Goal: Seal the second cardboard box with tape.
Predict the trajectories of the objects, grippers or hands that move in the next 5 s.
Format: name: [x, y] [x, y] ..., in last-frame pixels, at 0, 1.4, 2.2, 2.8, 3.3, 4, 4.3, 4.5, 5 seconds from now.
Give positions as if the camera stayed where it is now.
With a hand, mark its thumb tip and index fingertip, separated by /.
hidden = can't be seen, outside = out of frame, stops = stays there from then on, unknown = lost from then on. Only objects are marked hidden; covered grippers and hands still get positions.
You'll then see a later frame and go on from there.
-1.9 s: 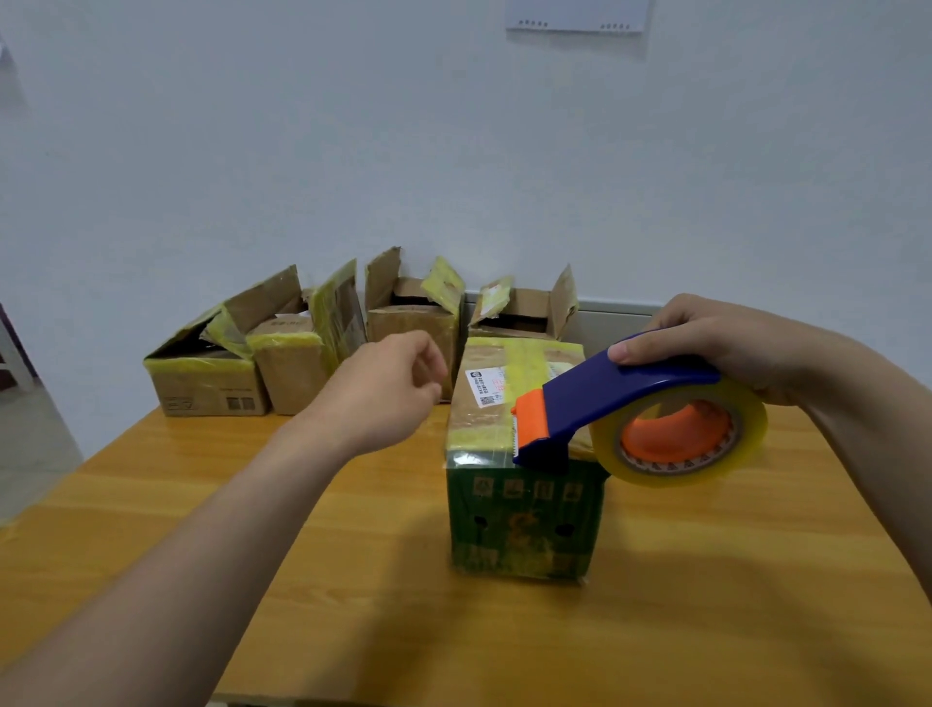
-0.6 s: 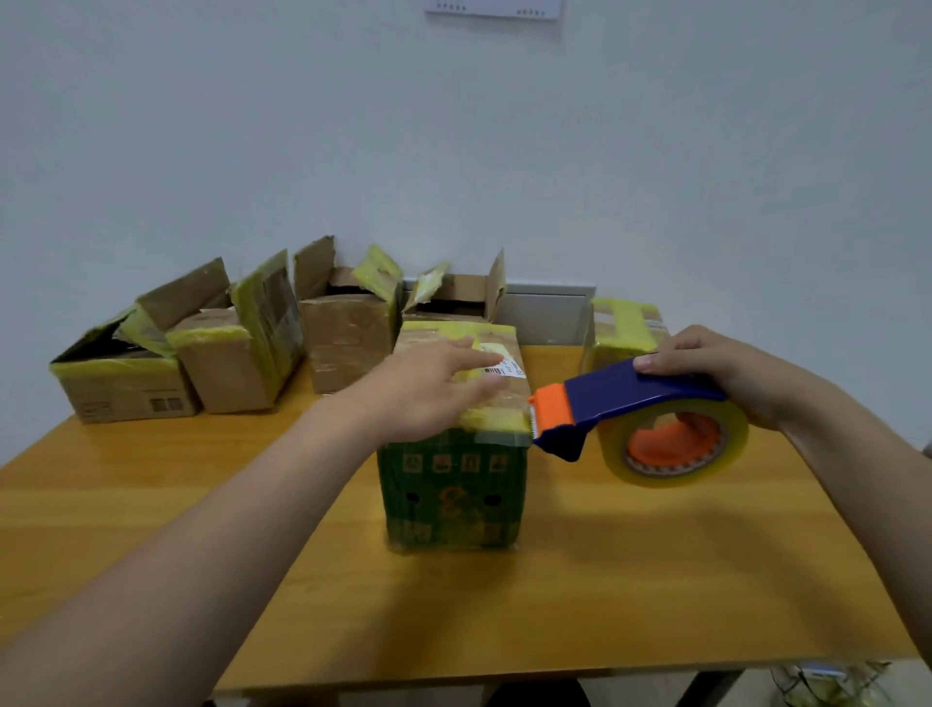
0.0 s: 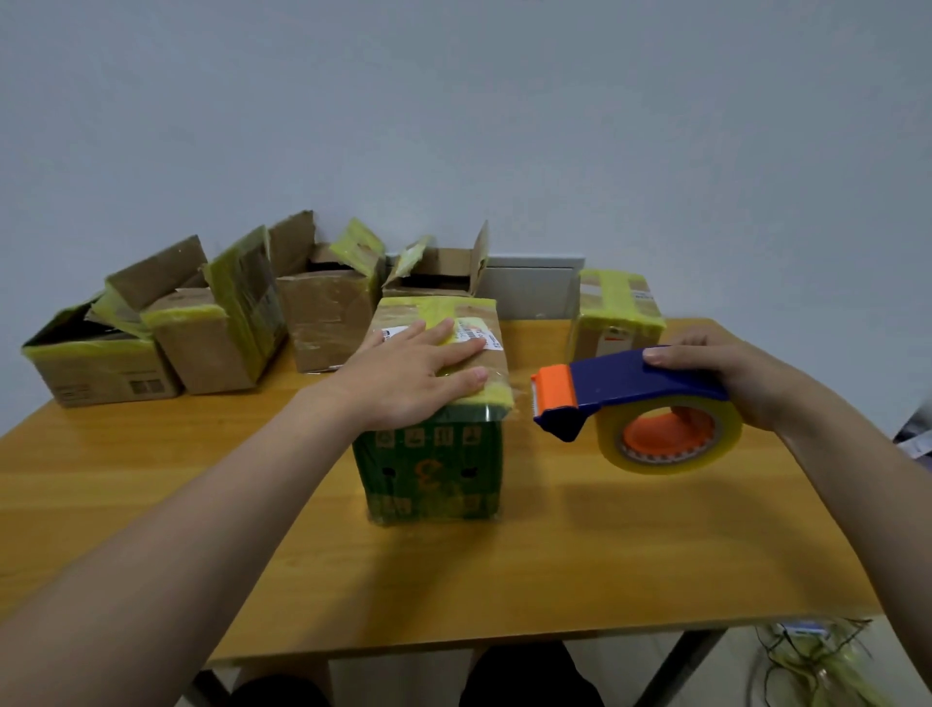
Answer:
blue and orange tape dispenser: [645, 407] [570, 301] [451, 261] [464, 264] [464, 265] [448, 255] [444, 257] stops
green cardboard box with yellow tape: [434, 415] [433, 405] [420, 399] [420, 400] [416, 402] [408, 401] [385, 400] [387, 398] [396, 402]
left hand: [486, 368]/[486, 334] [505, 373]/[482, 341] [404, 392]/[425, 350] [398, 391]/[411, 353] [439, 406]/[449, 381] [398, 410]/[397, 395] [422, 431]/[402, 399] [439, 425]/[407, 407] [424, 421]/[406, 407]
right hand: [634, 365]/[641, 393] [563, 246]/[574, 293] [481, 227]/[454, 252] [479, 240]/[464, 252] [480, 245]/[462, 259] [458, 231]/[439, 250] [449, 234]/[429, 261] [449, 232]/[430, 261] [458, 238]/[436, 255]

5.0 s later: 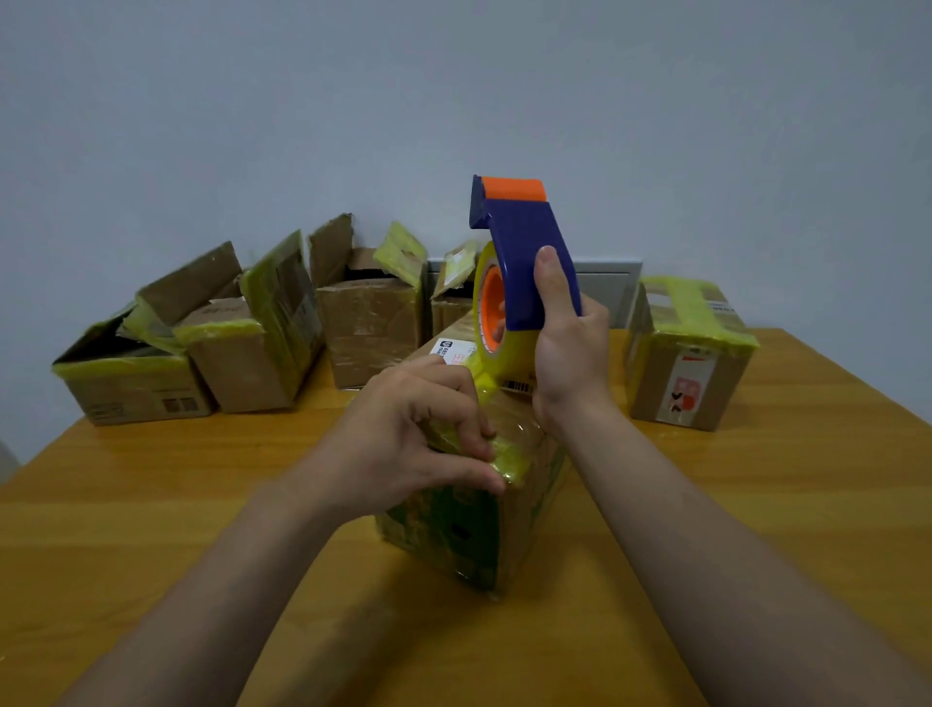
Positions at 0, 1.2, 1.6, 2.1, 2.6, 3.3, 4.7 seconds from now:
blue and orange tape dispenser: [523, 280] [525, 279] [527, 277] [529, 276] [524, 276] [527, 276] [647, 324]
green cardboard box with yellow tape: [473, 455] [483, 455] [474, 448] [480, 447] [458, 440] [451, 458] [503, 477]
left hand: [508, 480]/[482, 458] [534, 459]/[474, 381] [538, 447]/[501, 396] [415, 349]/[433, 360] [382, 367]/[407, 367] [522, 473]/[478, 382] [555, 461]/[493, 365]
right hand: [543, 251]/[512, 271] [547, 257]/[518, 272] [550, 257]/[515, 272] [551, 256]/[515, 263] [547, 258]/[509, 262] [553, 256]/[518, 261] [672, 310]/[631, 319]

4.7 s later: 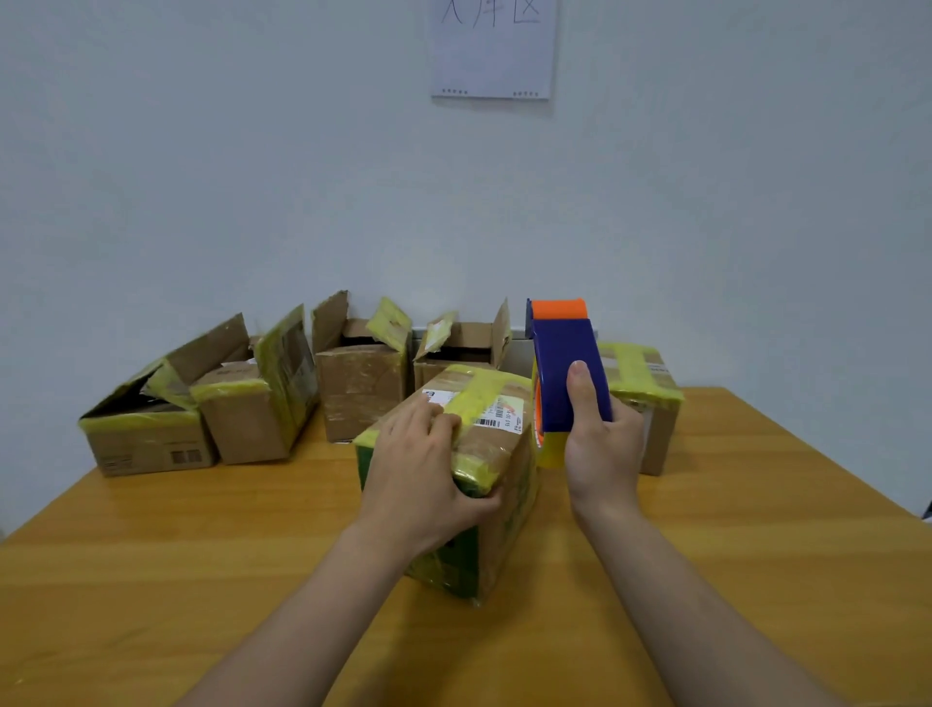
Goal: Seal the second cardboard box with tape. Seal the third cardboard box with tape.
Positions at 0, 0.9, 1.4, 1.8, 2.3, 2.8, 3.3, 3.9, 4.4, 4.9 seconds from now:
blue and orange tape dispenser: [568, 379] [682, 435] [708, 422] [683, 416] [638, 399] [621, 389] [591, 384] [545, 361] [515, 370] [496, 368]
green cardboard box with yellow tape: [454, 478] [582, 480] [608, 445] [607, 410] [594, 377] [593, 356] stops
brown cardboard box with black lettering: [460, 350] [460, 350] [460, 350] [460, 350] [460, 350] [469, 376] [471, 409] [442, 494] [439, 502] [456, 512]
left hand: [508, 488]/[461, 413] [565, 498]/[535, 424] [606, 466]/[564, 408] [588, 428]/[561, 376] [580, 390]/[562, 346] [520, 361]/[484, 350] [500, 387]/[495, 388] [410, 422]/[396, 462] [432, 445]/[412, 408] [419, 522]/[423, 418]
right hand: [581, 369]/[560, 375] [686, 431]/[663, 459] [718, 417]/[696, 431] [691, 411]/[672, 422] [644, 396]/[623, 412] [625, 390]/[605, 399] [596, 383]/[574, 393] [571, 352]/[532, 378] [537, 349]/[511, 358] [516, 326]/[499, 355]

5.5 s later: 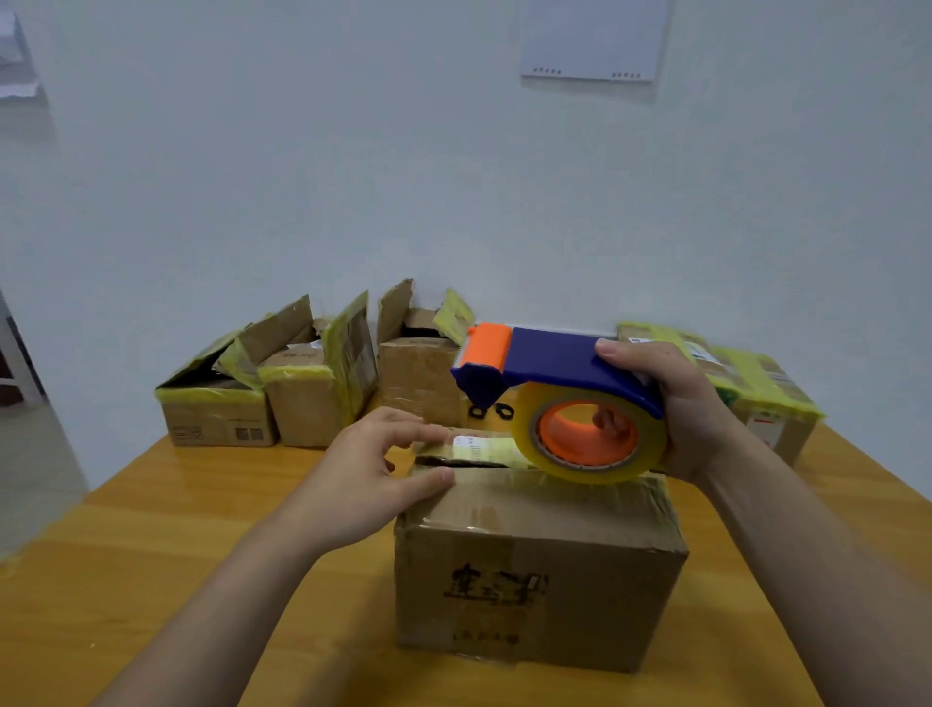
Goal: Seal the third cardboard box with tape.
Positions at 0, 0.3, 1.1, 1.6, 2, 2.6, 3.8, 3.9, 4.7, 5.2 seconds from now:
blue and orange tape dispenser: [569, 401] [560, 417] [566, 400] [589, 408] [612, 424] [595, 426] [592, 424] [591, 424] [584, 419] [581, 429]
left hand: [453, 467]/[454, 427] [428, 437]/[439, 419] [453, 349]/[482, 384] [456, 415]/[461, 422] [472, 439]/[461, 448] [458, 449]/[435, 465] [444, 412]/[437, 424] [448, 412]/[437, 426] [449, 487]/[451, 457] [486, 547]/[477, 463]
right hand: [598, 348]/[597, 387] [573, 368]/[593, 407] [599, 357]/[565, 380] [601, 350]/[603, 391] [595, 357]/[603, 402] [559, 361]/[572, 401] [549, 355]/[578, 396] [551, 355]/[579, 397] [532, 361]/[566, 388] [528, 371]/[555, 396]

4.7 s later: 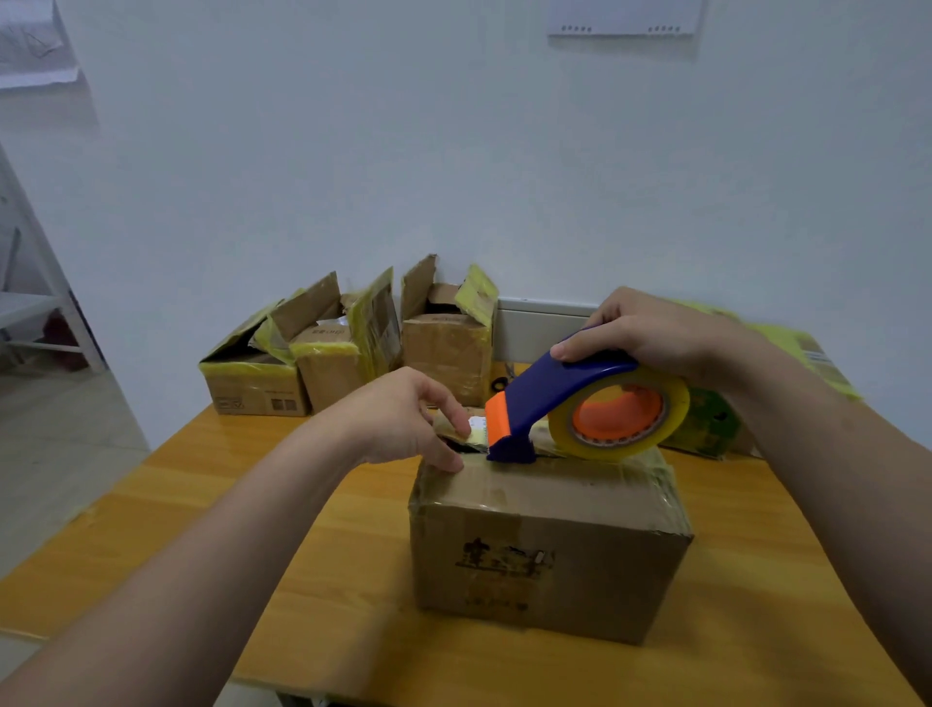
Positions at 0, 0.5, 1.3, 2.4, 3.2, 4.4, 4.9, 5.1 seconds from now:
blue and orange tape dispenser: [596, 402] [592, 412] [627, 426] [582, 397] [629, 418] [671, 428] [705, 450] [714, 453]
brown cardboard box with black lettering: [545, 529] [541, 529] [535, 533] [481, 493] stops
left hand: [464, 463]/[467, 435] [494, 521]/[491, 441] [489, 518]/[477, 454] [515, 491]/[478, 384] [537, 503]/[524, 412] [613, 503]/[564, 405] [603, 503]/[564, 410] [602, 503]/[565, 411]
right hand: [545, 345]/[579, 371] [542, 354]/[569, 378] [589, 365]/[624, 400] [575, 338]/[566, 371] [605, 353]/[620, 393] [654, 362]/[659, 402] [710, 392]/[689, 423] [718, 398]/[696, 425]

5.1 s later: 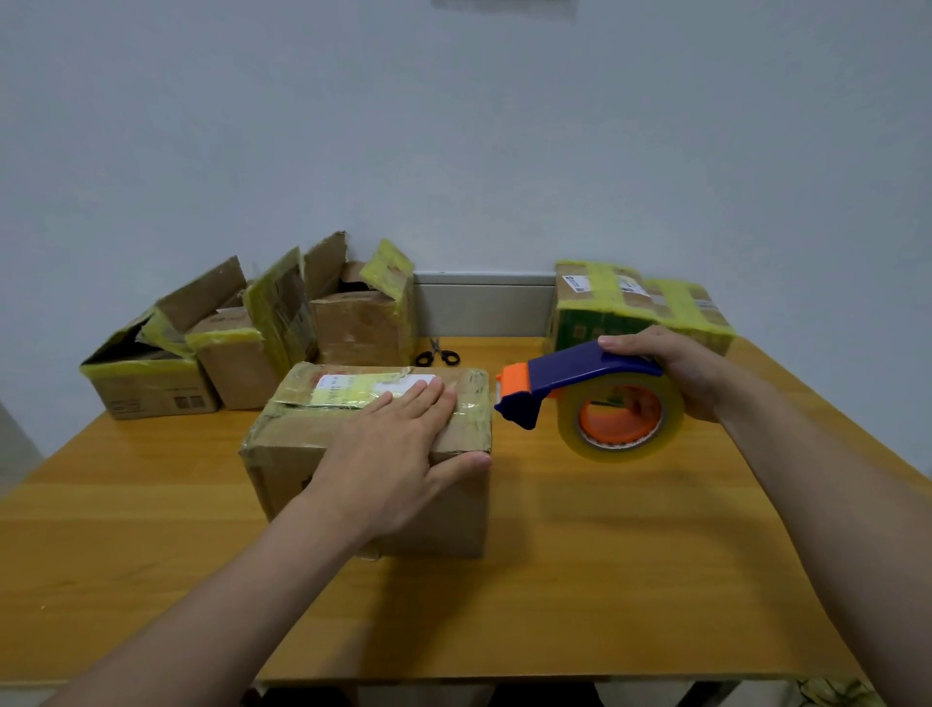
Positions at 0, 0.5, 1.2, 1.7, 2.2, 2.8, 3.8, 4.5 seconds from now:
blue and orange tape dispenser: [599, 395] [602, 403] [598, 390] [569, 384] [539, 320] [483, 315] [474, 319] [482, 316]
brown cardboard box with black lettering: [371, 461] [379, 457] [376, 458] [370, 455] [374, 455] [400, 441] stops
left hand: [489, 452]/[462, 372] [518, 462]/[517, 369] [513, 450]/[507, 365] [511, 449]/[502, 372] [489, 464]/[458, 368] [474, 447]/[449, 365] [434, 453]/[386, 399] [419, 434]/[371, 364]
right hand: [596, 343]/[584, 372] [595, 350]/[590, 380] [572, 339]/[590, 367] [522, 354]/[565, 369] [553, 276]/[556, 327] [495, 295]/[488, 315] [484, 300]/[483, 320] [501, 296]/[493, 308]

